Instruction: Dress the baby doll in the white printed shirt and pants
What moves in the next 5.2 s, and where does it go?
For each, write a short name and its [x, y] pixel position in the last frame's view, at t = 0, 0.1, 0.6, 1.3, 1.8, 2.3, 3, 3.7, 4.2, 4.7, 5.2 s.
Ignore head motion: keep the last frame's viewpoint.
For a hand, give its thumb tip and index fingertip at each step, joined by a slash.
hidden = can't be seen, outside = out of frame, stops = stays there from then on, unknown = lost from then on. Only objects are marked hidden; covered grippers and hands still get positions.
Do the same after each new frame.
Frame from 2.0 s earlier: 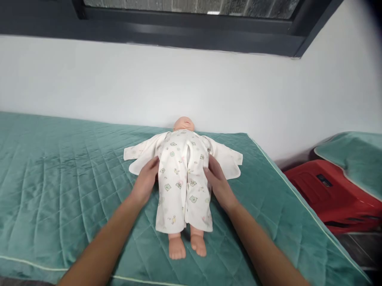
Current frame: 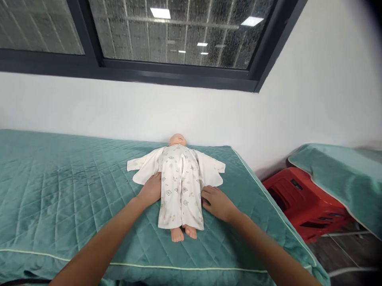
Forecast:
white printed baby shirt: [177, 159] [176, 159] [177, 160] [178, 162] [178, 160] [179, 168] [182, 174] [181, 175] stops
left hand: [167, 183]/[170, 181] [164, 186]/[166, 183] [157, 194]/[161, 198] [142, 179]/[138, 176] [154, 164]/[154, 165] [164, 160]/[166, 156] [178, 143]/[180, 145] [179, 143]/[179, 144] [178, 144]/[181, 145] [177, 147]/[180, 146] [176, 148]/[180, 148]
right hand: [204, 198]/[202, 200] [205, 199]/[202, 201] [206, 190]/[201, 189] [218, 178]/[221, 178] [206, 166]/[207, 167] [192, 159]/[193, 164] [184, 144]/[184, 148] [180, 145]/[180, 145] [180, 148]/[182, 145] [182, 146]/[182, 147] [181, 148]/[180, 149]

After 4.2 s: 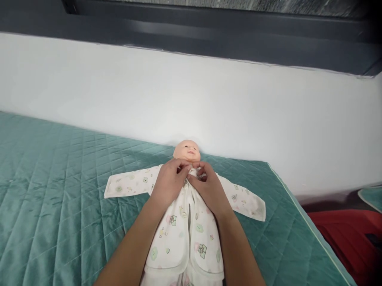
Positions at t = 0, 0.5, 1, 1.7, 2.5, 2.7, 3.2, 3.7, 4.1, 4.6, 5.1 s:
left hand: [188, 167]/[192, 167] [185, 170]/[191, 168] [182, 172]/[190, 171] [188, 171]/[188, 177] [185, 170]/[187, 175] [185, 170]/[188, 175] [186, 167]/[190, 172] [183, 168]/[191, 168] [185, 187]/[183, 192] [190, 185]/[189, 190] [193, 185]/[186, 186]
right hand: [190, 174]/[194, 166] [195, 172]/[193, 172] [192, 174]/[190, 173] [193, 174]/[190, 174] [193, 174]/[188, 174] [194, 175]/[190, 173] [193, 174]/[190, 173] [199, 176]/[200, 179] [194, 190]/[199, 198] [194, 183]/[195, 189] [188, 191]/[188, 187]

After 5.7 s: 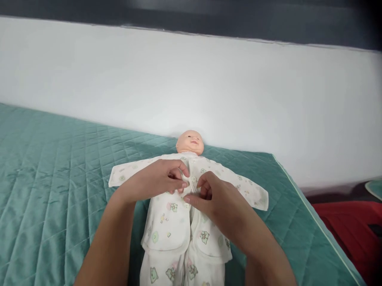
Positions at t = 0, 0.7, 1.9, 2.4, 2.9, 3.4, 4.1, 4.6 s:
white printed baby pants: [183, 268] [183, 268] [183, 268] [183, 268] [183, 268] [183, 268] [179, 279] outside
left hand: [188, 183]/[189, 181] [192, 210]/[187, 213] [190, 203]/[190, 210] [179, 214]/[183, 209] [143, 176]/[146, 165] outside outside outside
right hand: [191, 195]/[203, 195] [202, 205]/[209, 217] [199, 195]/[199, 202] [202, 196]/[203, 199] [219, 180]/[219, 168] outside/[277, 263] outside outside

